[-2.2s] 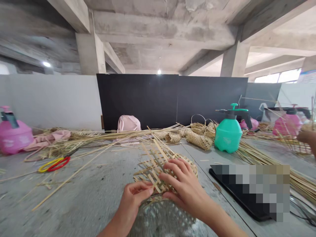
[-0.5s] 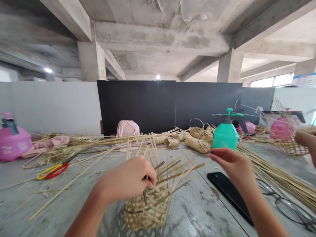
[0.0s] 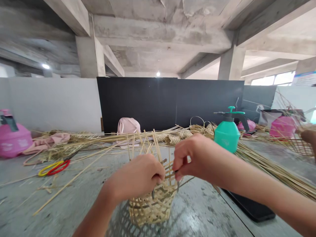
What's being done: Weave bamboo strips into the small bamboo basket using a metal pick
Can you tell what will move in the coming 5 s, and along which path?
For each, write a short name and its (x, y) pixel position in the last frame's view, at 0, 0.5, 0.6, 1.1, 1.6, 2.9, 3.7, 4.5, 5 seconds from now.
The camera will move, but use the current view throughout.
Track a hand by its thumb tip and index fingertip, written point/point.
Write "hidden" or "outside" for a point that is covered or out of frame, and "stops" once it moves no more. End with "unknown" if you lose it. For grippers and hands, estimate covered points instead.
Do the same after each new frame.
small woven bamboo basket: (152, 197) (149, 200) (148, 199) (144, 195) (143, 192) (171, 173) (171, 174) (169, 177) (166, 177)
metal pick clip: (177, 182) (166, 178) (165, 176) (149, 178) (149, 178) hidden hidden hidden hidden
left hand: (153, 179)/(156, 193) (151, 181)/(167, 195) (149, 179)/(163, 193) (137, 170)/(142, 176) (137, 171)/(135, 173) (172, 173)/(173, 165) (165, 172)/(173, 158) (165, 165)/(169, 160) (167, 164)/(170, 161)
right hand: (174, 168)/(176, 178) (168, 177)/(162, 186) (164, 180)/(158, 184) unknown

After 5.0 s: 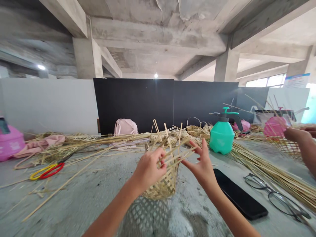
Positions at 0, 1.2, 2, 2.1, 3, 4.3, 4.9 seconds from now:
small woven bamboo basket: (161, 178) (167, 184) (162, 184) (159, 184) (154, 185) stops
left hand: (162, 165)/(165, 162) (170, 170)/(169, 160) (167, 170)/(162, 172) (167, 168)/(160, 171) (161, 170)/(160, 166) (161, 167)/(162, 172) (161, 169)/(162, 174)
right hand: (182, 156)/(203, 137) (176, 166)/(185, 164) (175, 169)/(174, 171) (174, 170)/(173, 172) (172, 168)/(173, 166) (171, 173)/(173, 172) (172, 167)/(169, 165)

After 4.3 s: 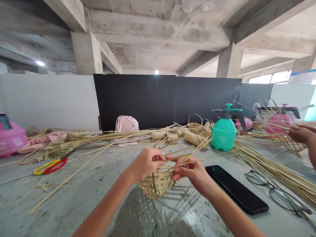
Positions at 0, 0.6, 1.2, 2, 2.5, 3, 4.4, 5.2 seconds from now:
small woven bamboo basket: (156, 180) (157, 181) (157, 181) (163, 186) (160, 187) (161, 187) (162, 189) (166, 178)
left hand: (163, 163)/(164, 168) (163, 165)/(164, 170) (165, 164)/(168, 168) (161, 164)/(163, 171) (162, 165)/(164, 168) (164, 167)/(167, 168) (169, 156)/(169, 159) (170, 158)/(168, 157)
right hand: (173, 169)/(176, 168) (174, 163)/(171, 161) (173, 163)/(174, 163) (176, 166)/(181, 151) (171, 168)/(182, 149) (172, 165)/(184, 145) (172, 167)/(175, 161) (178, 157)/(182, 147)

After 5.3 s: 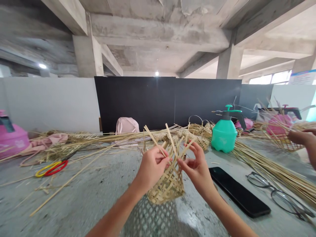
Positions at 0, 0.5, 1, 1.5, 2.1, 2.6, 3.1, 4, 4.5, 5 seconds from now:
small woven bamboo basket: (165, 180) (164, 182) (162, 179) (161, 179) (163, 187) (164, 191) (161, 194) (160, 192) (161, 197) (161, 196)
left hand: (171, 159)/(168, 158) (171, 158)/(169, 157) (170, 155)/(166, 154) (165, 160)/(170, 156) (171, 166)/(178, 176) (167, 154)/(162, 130) (167, 171)/(165, 158) (162, 173)/(166, 168) (161, 176)/(162, 169) (163, 174)/(165, 168)
right hand: (180, 159)/(189, 143) (174, 169)/(171, 162) (161, 180)/(168, 160) (163, 175)/(166, 162) (169, 165)/(172, 168) (172, 165)/(174, 168) (172, 167)/(174, 169) (173, 165)/(170, 166) (174, 166)/(171, 173) (173, 166)/(172, 173)

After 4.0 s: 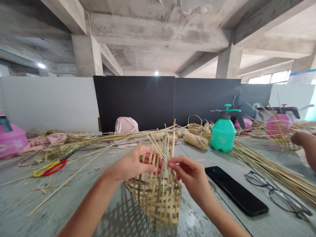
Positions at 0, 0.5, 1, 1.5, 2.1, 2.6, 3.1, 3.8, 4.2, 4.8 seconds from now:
small woven bamboo basket: (157, 192) (158, 197) (158, 196) (158, 197) (159, 197) (158, 196) (160, 194) (164, 186) (164, 183) (169, 192)
metal pick clip: (140, 181) (140, 181) (140, 181) (140, 181) (140, 181) (140, 181) (140, 181) (147, 158) (149, 161) (151, 167)
left hand: (160, 173)/(164, 168) (158, 176)/(160, 168) (161, 174)/(162, 168) (161, 175)/(159, 172) (162, 173)/(156, 166) (152, 177)/(151, 172) (149, 171)/(145, 165) (159, 155)/(161, 137) (149, 150)/(156, 142) (147, 162)/(152, 163)
right hand: (170, 165)/(168, 166) (172, 166)/(169, 173) (171, 166)/(169, 173) (171, 166)/(168, 173) (169, 167)/(169, 176) (169, 168)/(168, 176) (169, 168)/(170, 175) (175, 162)/(176, 170) (175, 162)/(172, 155) (167, 175)/(165, 158)

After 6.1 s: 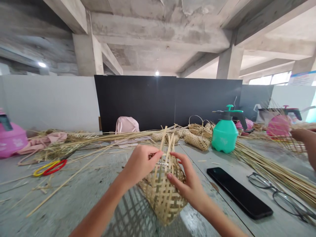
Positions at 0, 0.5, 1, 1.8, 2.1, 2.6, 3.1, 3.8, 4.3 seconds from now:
small woven bamboo basket: (162, 188) (159, 189) (161, 187) (154, 204) (156, 203) (154, 200) (152, 196) stops
metal pick clip: (161, 163) (153, 164) (158, 160) (164, 169) (169, 181) (166, 173) (163, 171) (162, 173) (163, 170)
left hand: (161, 153)/(154, 167) (156, 152)/(151, 163) (156, 154)/(156, 160) (164, 169)/(169, 164) (167, 174)/(173, 168) (163, 170)/(164, 161) (162, 168)/(158, 167) (158, 169)/(156, 174) (158, 169)/(164, 161)
right hand: (169, 174)/(170, 155) (163, 172)/(164, 161) (169, 168)/(170, 158) (172, 166)/(169, 166) (170, 176)/(170, 178) (172, 169)/(167, 170) (168, 167)/(164, 173) (169, 169)/(166, 175) (167, 168)/(165, 172)

